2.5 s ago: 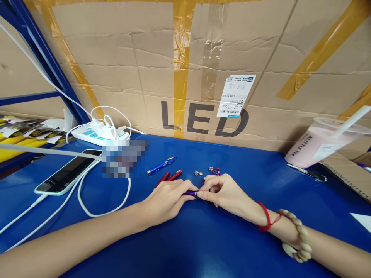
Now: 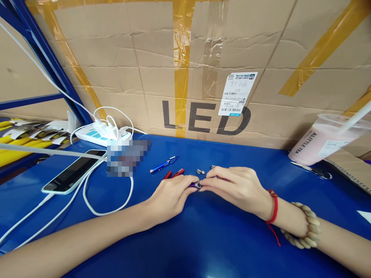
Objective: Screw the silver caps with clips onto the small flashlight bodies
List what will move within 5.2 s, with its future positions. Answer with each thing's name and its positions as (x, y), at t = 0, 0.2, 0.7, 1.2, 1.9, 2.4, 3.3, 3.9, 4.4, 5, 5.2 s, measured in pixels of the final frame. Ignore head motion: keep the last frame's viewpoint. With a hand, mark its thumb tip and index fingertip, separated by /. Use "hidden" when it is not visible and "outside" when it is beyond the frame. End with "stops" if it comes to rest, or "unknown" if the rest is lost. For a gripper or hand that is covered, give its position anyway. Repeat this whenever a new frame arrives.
purple flashlight body: (192, 185) (192, 189) (192, 193) (191, 184) (194, 189) (195, 193) (195, 195) (195, 190) (196, 191) (195, 198) (196, 197)
small silver cap: (199, 185) (199, 190) (199, 194) (197, 184) (200, 190) (203, 194) (200, 195) (201, 189) (203, 190) (200, 197) (200, 196)
left hand: (192, 186)/(199, 186) (194, 189)/(197, 192) (197, 195)/(198, 196) (192, 184)/(198, 185) (196, 190)/(200, 190) (197, 195)/(201, 198) (195, 195)/(199, 193) (197, 192)/(201, 191) (198, 193)/(206, 188) (194, 198)/(196, 206) (192, 194)/(196, 202)
right hand: (204, 184)/(203, 182) (205, 186)/(203, 189) (196, 199)/(204, 202) (195, 188)/(201, 188) (199, 190)/(204, 189) (203, 193)/(207, 199) (195, 193)/(206, 210) (199, 187)/(203, 205) (201, 193)/(208, 199) (194, 198)/(209, 215) (195, 191)/(207, 209)

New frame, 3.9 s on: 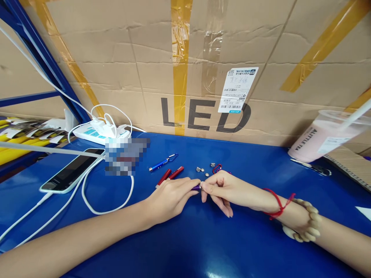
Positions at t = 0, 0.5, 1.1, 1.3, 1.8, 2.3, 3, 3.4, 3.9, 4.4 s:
purple flashlight body: (195, 188) (196, 189) (195, 196) (196, 195) (194, 185) (192, 185) (194, 198) (196, 196) (194, 188) (193, 189)
small silver cap: (201, 187) (203, 188) (200, 195) (200, 194) (200, 184) (199, 185) (200, 196) (202, 195) (203, 189) (200, 189)
left hand: (197, 190)/(201, 189) (198, 191)/(206, 186) (194, 196)/(195, 204) (192, 192)/(196, 200) (195, 187)/(203, 184) (193, 186)/(199, 186) (193, 197)/(195, 202) (195, 197)/(200, 197) (198, 192)/(203, 189) (197, 192)/(201, 196)
right hand: (199, 185)/(203, 203) (201, 191)/(208, 197) (194, 196)/(208, 212) (195, 189)/(207, 207) (196, 178)/(202, 199) (203, 185)/(203, 186) (198, 192)/(201, 196) (199, 200)/(205, 200) (203, 192)/(204, 191) (198, 191)/(204, 191)

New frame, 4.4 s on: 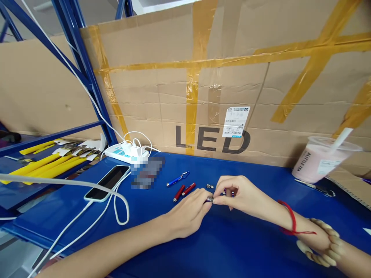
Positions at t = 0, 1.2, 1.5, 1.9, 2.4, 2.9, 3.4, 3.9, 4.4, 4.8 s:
purple flashlight body: (206, 200) (213, 214) (212, 212) (210, 213) (212, 213) (215, 217) (215, 220) (212, 218) (213, 216) (213, 209)
small silver cap: (212, 199) (222, 217) (220, 214) (217, 214) (219, 214) (222, 217) (222, 221) (219, 218) (219, 216) (219, 209)
left hand: (209, 202)/(213, 206) (212, 214)/(216, 214) (212, 215)/(215, 212) (212, 215)/(213, 214) (214, 217)/(215, 215) (217, 220)/(218, 219) (216, 222)/(220, 224) (215, 218)/(214, 222) (216, 217)/(217, 217) (214, 211)/(222, 208)
right hand: (211, 200)/(215, 202) (221, 218)/(222, 219) (221, 215)/(221, 216) (219, 214)/(217, 214) (221, 213)/(220, 215) (220, 216)/(225, 218) (220, 216)/(222, 226) (218, 216)/(226, 235) (215, 218)/(227, 234) (219, 207)/(224, 225)

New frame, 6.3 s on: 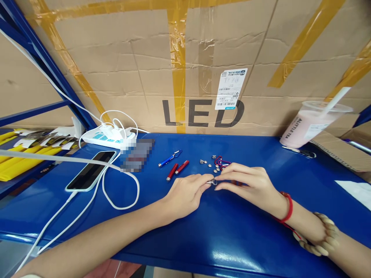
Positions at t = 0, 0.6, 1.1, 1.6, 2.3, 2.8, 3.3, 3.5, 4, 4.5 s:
small silver cap: (214, 182) (214, 185) (214, 190) (214, 187) (211, 178) (212, 179) (213, 186) (214, 187) (213, 188) (212, 184)
left hand: (207, 182)/(214, 179) (207, 183)/(211, 186) (207, 189)/(207, 194) (211, 188)/(215, 188) (205, 180)/(210, 177) (204, 180)/(212, 179) (206, 187)/(209, 191) (206, 187)/(207, 193) (208, 188)/(210, 191) (208, 186)/(215, 185)
right hand: (219, 185)/(217, 180) (220, 184)/(217, 185) (214, 187)/(216, 192) (213, 187)/(218, 193) (217, 179)/(216, 180) (218, 181)/(214, 179) (218, 184)/(216, 188) (219, 185)/(217, 188) (214, 186)/(216, 190) (210, 184)/(216, 190)

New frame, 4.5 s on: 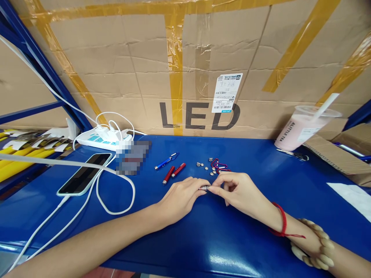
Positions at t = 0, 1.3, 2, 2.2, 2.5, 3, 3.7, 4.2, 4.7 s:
right hand: (206, 187)/(212, 193) (214, 185)/(210, 189) (206, 198)/(214, 200) (205, 193)/(213, 198) (203, 190)/(211, 194) (206, 188)/(210, 190) (212, 189)/(214, 186) (212, 187)/(210, 180) (214, 187)/(210, 181)

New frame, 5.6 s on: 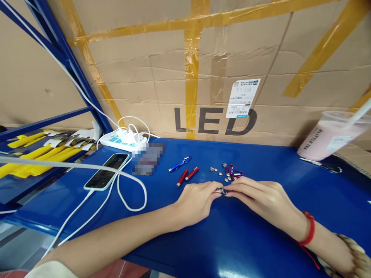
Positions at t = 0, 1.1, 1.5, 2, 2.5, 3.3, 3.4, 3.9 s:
purple flashlight body: (219, 191) (218, 196) (218, 199) (218, 194) (220, 200) (218, 200) (218, 200) (217, 193)
small silver cap: (224, 192) (224, 197) (225, 200) (225, 195) (227, 201) (224, 201) (223, 200) (223, 193)
left hand: (217, 192)/(223, 191) (219, 198)/(222, 197) (219, 201)/(219, 200) (220, 197)/(223, 196) (220, 202)/(222, 203) (218, 199)/(217, 206) (218, 198)/(217, 206) (217, 193)/(222, 196)
right hand: (233, 193)/(227, 190) (227, 196)/(227, 199) (225, 197)/(228, 202) (225, 194)/(228, 197) (226, 200)/(229, 205) (223, 198)/(227, 216) (221, 198)/(227, 216) (222, 192)/(225, 209)

